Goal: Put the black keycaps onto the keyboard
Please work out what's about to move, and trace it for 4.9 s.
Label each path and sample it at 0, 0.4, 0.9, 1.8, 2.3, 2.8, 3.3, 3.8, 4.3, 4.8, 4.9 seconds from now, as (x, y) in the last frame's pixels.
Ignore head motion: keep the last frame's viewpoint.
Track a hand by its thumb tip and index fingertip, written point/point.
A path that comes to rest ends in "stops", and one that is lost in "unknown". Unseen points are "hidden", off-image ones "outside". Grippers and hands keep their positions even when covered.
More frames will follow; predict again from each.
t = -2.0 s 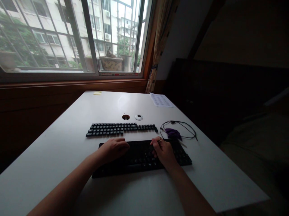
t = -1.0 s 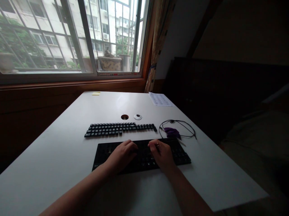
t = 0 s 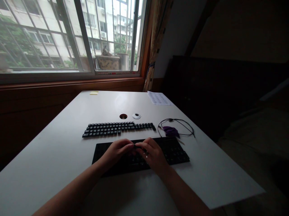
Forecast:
wire keycap puller: (145, 154) (146, 153) (147, 152) hidden hidden hidden hidden hidden (129, 139) stops
small black keycap: (135, 146) (133, 147) (135, 146) (135, 147) (134, 145) (130, 137) (126, 135) stops
left hand: (134, 145)/(134, 148) (134, 144)/(132, 152) (135, 147)/(133, 148) (134, 148)/(134, 147) (133, 144)/(134, 145) (101, 128)/(103, 128) (104, 134)/(106, 133) (104, 134)/(105, 134) (104, 134)/(105, 133) (102, 134)/(103, 134) (101, 134)/(102, 134)
right hand: (138, 150)/(136, 145) (137, 150)/(135, 145) (137, 150)/(138, 149) (137, 150)/(137, 147) (138, 148)/(137, 145) (131, 139)/(131, 137) (127, 137)/(126, 134) (127, 136)/(126, 133) (126, 137)/(124, 136) (127, 135)/(124, 132) (128, 135)/(125, 132)

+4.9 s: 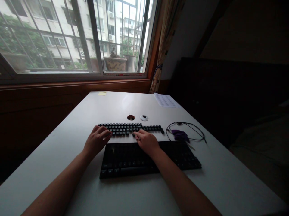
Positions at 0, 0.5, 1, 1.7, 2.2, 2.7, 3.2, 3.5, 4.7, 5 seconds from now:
wire keycap puller: (139, 139) (138, 140) (136, 141) hidden hidden hidden (161, 139) (162, 150) (167, 148) (164, 150)
left hand: (111, 135)/(111, 134) (111, 135)/(112, 135) (111, 135)/(111, 135) (111, 135)/(112, 135) (111, 135)/(112, 135) (111, 135)/(113, 135) (115, 147)/(113, 150) stops
right hand: (137, 137)/(133, 133) (136, 137)/(133, 134) (133, 137)/(131, 133) (133, 138)/(131, 133) (134, 138)/(131, 132) (144, 128)/(143, 132) (156, 135)/(158, 143) (157, 145)/(160, 154) (161, 144)/(161, 152) (165, 140)/(164, 147)

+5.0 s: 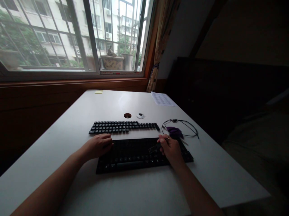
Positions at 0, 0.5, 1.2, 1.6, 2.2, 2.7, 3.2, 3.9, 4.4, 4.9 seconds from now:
wire keycap puller: (159, 145) (140, 141) (136, 142) (144, 140) (137, 153) (137, 156) (141, 150) hidden hidden hidden
small black keycap: (151, 151) (124, 145) (120, 144) (118, 141) (125, 147) (124, 148) (129, 143) (132, 135) (131, 135) (131, 132)
left hand: (111, 144)/(110, 146) (121, 149)/(124, 143) (120, 148)/(121, 145) (117, 145)/(118, 141) (121, 154)/(122, 147) (122, 155)/(121, 148) (121, 149)/(120, 146) (109, 136)/(109, 139) stops
right hand: (159, 136)/(158, 143) (144, 135)/(142, 138) (140, 136)/(136, 139) (149, 134)/(144, 138) (129, 150)/(128, 147) (128, 151)/(126, 148) (131, 146)/(130, 143) (134, 136)/(133, 134) (135, 136)/(132, 134) (133, 134)/(131, 131)

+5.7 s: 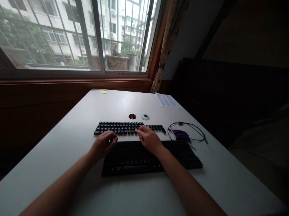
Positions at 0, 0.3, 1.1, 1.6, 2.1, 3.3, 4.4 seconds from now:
left hand: (117, 138)/(116, 141) (118, 141)/(118, 143) (119, 141)/(119, 143) (119, 141)/(119, 144) (119, 142)/(119, 144) (118, 142)/(118, 143) (121, 143)/(121, 145)
right hand: (140, 135)/(135, 130) (140, 138)/(131, 132) (139, 139)/(131, 132) (143, 137)/(136, 131) (142, 137)/(136, 132) (171, 128)/(170, 139) (171, 139)/(169, 148)

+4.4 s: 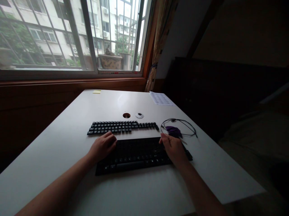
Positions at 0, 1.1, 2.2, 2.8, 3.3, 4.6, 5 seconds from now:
wire keycap puller: (164, 142) (164, 146) (165, 145) (167, 142) (167, 142) (135, 146) (135, 143)
long black keycap: hidden hidden hidden hidden (155, 147) (114, 151) (113, 150)
left hand: (115, 142)/(115, 143) (115, 142)/(115, 143) (115, 142)/(114, 143) (115, 142)/(114, 143) (115, 142)/(115, 144) (121, 153)/(123, 149) (121, 151)/(124, 147)
right hand: (162, 135)/(161, 144) (167, 135)/(162, 144) (157, 140)/(160, 148) (160, 138)/(160, 147) (160, 137)/(158, 144) (134, 142)/(128, 146) (140, 136)/(133, 141)

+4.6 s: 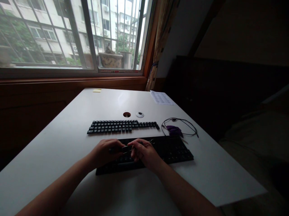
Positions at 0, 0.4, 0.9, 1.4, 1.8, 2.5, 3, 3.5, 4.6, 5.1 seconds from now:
wire keycap puller: (135, 146) (135, 142) (139, 147) (138, 150) (138, 152) (141, 138) (141, 146) (139, 150) (143, 144) (144, 139)
long black keycap: (114, 150) (113, 150) (125, 147) (127, 152) (127, 154) (119, 142) (120, 144) (123, 144) (132, 140) (138, 133)
left hand: (121, 153)/(123, 149) (121, 151)/(124, 146) (120, 150)/(124, 145) (121, 155)/(126, 150) (120, 156)/(125, 152) (117, 146)/(117, 141) (118, 148)/(120, 143) (119, 150)/(121, 142) (119, 146)/(121, 143) (115, 141)/(116, 142)
right hand: (134, 142)/(129, 145) (141, 135)/(133, 140) (132, 149)/(132, 146) (133, 152)/(134, 152) (134, 153)/(134, 153) (140, 141)/(138, 139) (135, 146)/(134, 145) (131, 150)/(130, 149) (137, 143)/(135, 140) (142, 134)/(140, 132)

